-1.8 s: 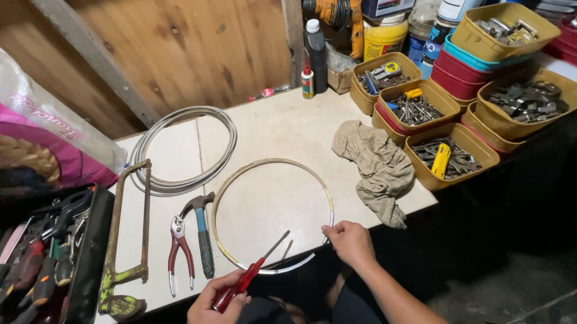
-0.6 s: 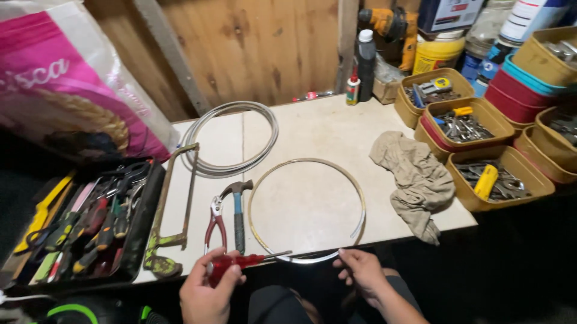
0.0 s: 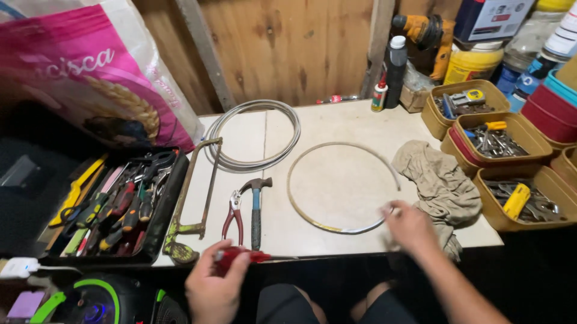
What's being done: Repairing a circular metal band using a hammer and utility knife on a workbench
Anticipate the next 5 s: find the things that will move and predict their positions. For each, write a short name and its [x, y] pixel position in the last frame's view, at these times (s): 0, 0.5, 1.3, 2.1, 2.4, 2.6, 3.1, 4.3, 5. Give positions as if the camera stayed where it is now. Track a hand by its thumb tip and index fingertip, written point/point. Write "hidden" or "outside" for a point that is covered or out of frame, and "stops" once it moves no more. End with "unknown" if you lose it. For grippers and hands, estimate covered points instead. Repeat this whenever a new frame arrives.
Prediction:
red-handled screwdriver: [250, 257] [354, 237] [376, 210] [372, 215] [359, 217] [358, 214] [350, 205] [343, 204] [342, 205]
blue-handled claw hammer: [256, 207] [256, 207] [256, 207] [256, 207] [256, 207] [256, 207] [259, 201] [324, 202] [308, 183]
left hand: [247, 253]/[234, 244] [313, 240]/[310, 233] [314, 235]/[322, 226] [312, 234]/[315, 217] [310, 235]/[315, 217] [287, 221]/[288, 209] [267, 218]/[255, 207] [287, 240]/[308, 205] [291, 237]/[296, 202]
right hand: [380, 215]/[386, 211] [347, 244]/[343, 234] [368, 214]/[364, 206] [362, 221]/[358, 213] [349, 222]/[347, 220] [348, 220]/[346, 220] [341, 215]/[340, 210] [340, 212]/[340, 208] [343, 216]/[338, 210]

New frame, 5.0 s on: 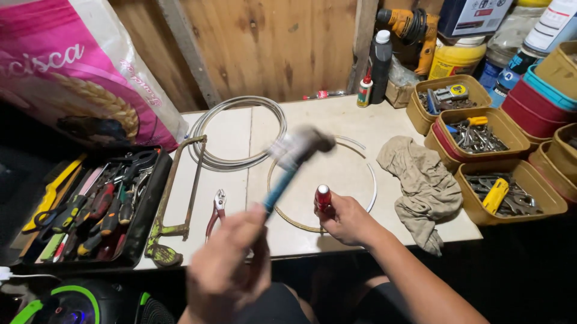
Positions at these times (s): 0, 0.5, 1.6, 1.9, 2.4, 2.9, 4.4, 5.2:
red-handled screwdriver: [323, 204] [328, 206] [357, 209] [340, 215] [335, 209] [334, 209] [362, 216] [373, 219]
blue-handled claw hammer: [279, 187] [281, 214] [290, 239] [289, 238] [315, 214] [315, 215] [279, 237] [274, 242]
left hand: [262, 242]/[264, 208] [273, 251]/[270, 221] [278, 272]/[283, 245] [279, 267]/[281, 242] [284, 260]/[303, 224] [282, 255]/[300, 223] [273, 269]/[271, 247] [267, 275]/[265, 254]
right hand: [324, 216]/[319, 210] [325, 216]/[321, 209] [347, 214]/[344, 210] [333, 220]/[330, 218] [330, 218]/[328, 217] [330, 219]/[328, 218] [351, 218]/[352, 212] [364, 224]/[360, 216]

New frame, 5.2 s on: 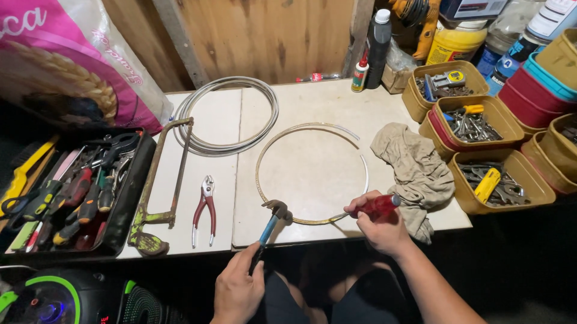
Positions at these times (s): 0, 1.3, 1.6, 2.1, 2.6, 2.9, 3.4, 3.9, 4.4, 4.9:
red-handled screwdriver: [370, 208] [314, 204] [312, 194] [312, 191] [315, 190] [327, 192] [322, 194] [314, 195] [313, 190] [322, 192]
blue-handled claw hammer: [268, 231] [254, 206] [287, 200] [282, 197] [285, 196] [268, 201] [262, 212] [263, 192] [267, 178] [265, 192]
left hand: [260, 264]/[258, 243] [244, 243]/[242, 217] [257, 254]/[262, 224] [252, 248]/[264, 212] [261, 241]/[269, 209] [254, 239]/[255, 211] [252, 245]/[252, 220] [249, 234]/[247, 209] [245, 238]/[246, 215] [246, 238]/[250, 208]
right hand: [360, 213]/[356, 205] [308, 209]/[307, 205] [308, 203]/[310, 201] [310, 201]/[308, 197] [312, 201]/[311, 197] [320, 203]/[314, 199] [312, 201]/[310, 199] [308, 204]/[306, 195] [309, 199]/[306, 194] [318, 202]/[313, 200]

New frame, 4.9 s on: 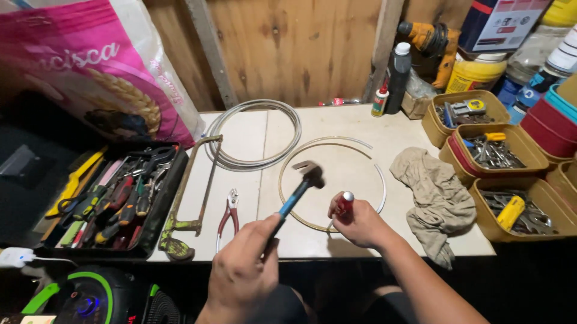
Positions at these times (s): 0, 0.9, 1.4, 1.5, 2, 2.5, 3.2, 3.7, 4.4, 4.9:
red-handled screwdriver: [341, 208] [350, 214] [338, 208] [342, 213] [356, 207] [351, 211] [342, 210] [336, 209] [353, 214] [351, 212]
blue-handled claw hammer: [291, 202] [291, 216] [332, 221] [337, 211] [299, 200] [294, 202] [322, 208] [328, 220] [300, 205] [294, 205]
left hand: [272, 243]/[277, 216] [275, 251]/[276, 227] [299, 267]/[320, 231] [300, 262]/[316, 231] [279, 242]/[284, 214] [273, 244]/[277, 218] [293, 251]/[303, 227] [295, 270]/[313, 232] [278, 247]/[278, 227] [273, 245]/[273, 227]

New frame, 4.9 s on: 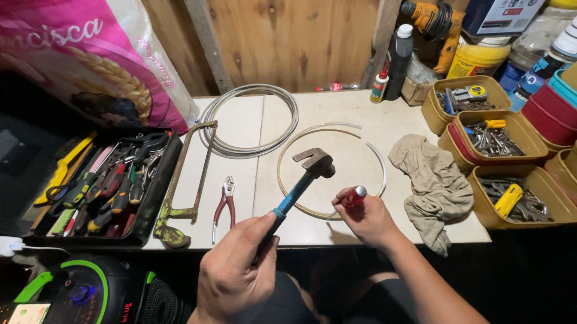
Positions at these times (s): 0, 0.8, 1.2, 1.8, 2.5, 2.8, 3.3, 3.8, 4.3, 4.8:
red-handled screwdriver: [350, 201] [340, 198] [336, 194] [337, 196] [359, 206] [360, 206] [357, 208] [346, 208] stops
blue-handled claw hammer: [293, 194] [304, 198] [319, 185] [324, 206] [296, 232] [295, 232] [295, 232] [294, 233] [335, 217] [336, 219]
left hand: [272, 236]/[272, 216] [281, 235]/[285, 213] [291, 235]/[296, 211] [289, 254]/[309, 215] [280, 265]/[284, 241] [280, 267]/[285, 241] [281, 266]/[285, 240] [280, 264]/[284, 239] [297, 264]/[314, 231] [299, 274]/[318, 237]
right hand: [338, 207]/[337, 201] [331, 203]/[332, 202] [328, 202]/[330, 199] [332, 203]/[331, 202] [346, 212]/[347, 212] [348, 212]/[348, 212] [342, 214]/[342, 214] [333, 214]/[335, 213] [334, 214]/[342, 219] [336, 215]/[337, 217]

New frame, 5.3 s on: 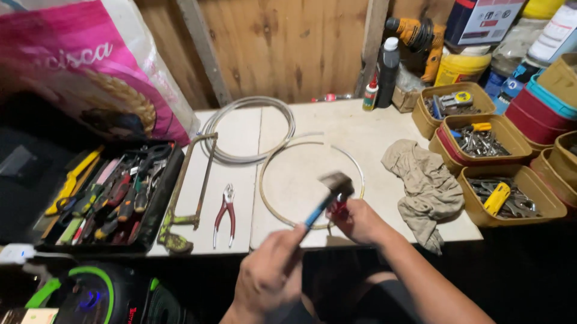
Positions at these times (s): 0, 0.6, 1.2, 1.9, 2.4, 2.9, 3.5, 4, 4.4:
red-handled screwdriver: [336, 207] [353, 207] [343, 214] [337, 217] [325, 213] [329, 213] [330, 217] [336, 207] [342, 211]
blue-handled claw hammer: [315, 215] [288, 232] [286, 236] [286, 235] [293, 206] [312, 219] [309, 230] [282, 238] [281, 238]
left hand: [294, 254]/[301, 225] [279, 265]/[281, 240] [279, 266]/[280, 243] [279, 266]/[280, 242] [272, 253]/[276, 225] [278, 270]/[290, 243] [289, 267]/[293, 242] [274, 269]/[273, 246] [274, 271]/[274, 247]
right hand: [329, 216]/[336, 221] [337, 210]/[338, 207] [328, 219]/[329, 216] [324, 221]/[325, 222] [317, 218]/[322, 218] [320, 217]/[326, 221] [321, 218]/[315, 209] [323, 215]/[326, 216] [327, 215]/[327, 215]

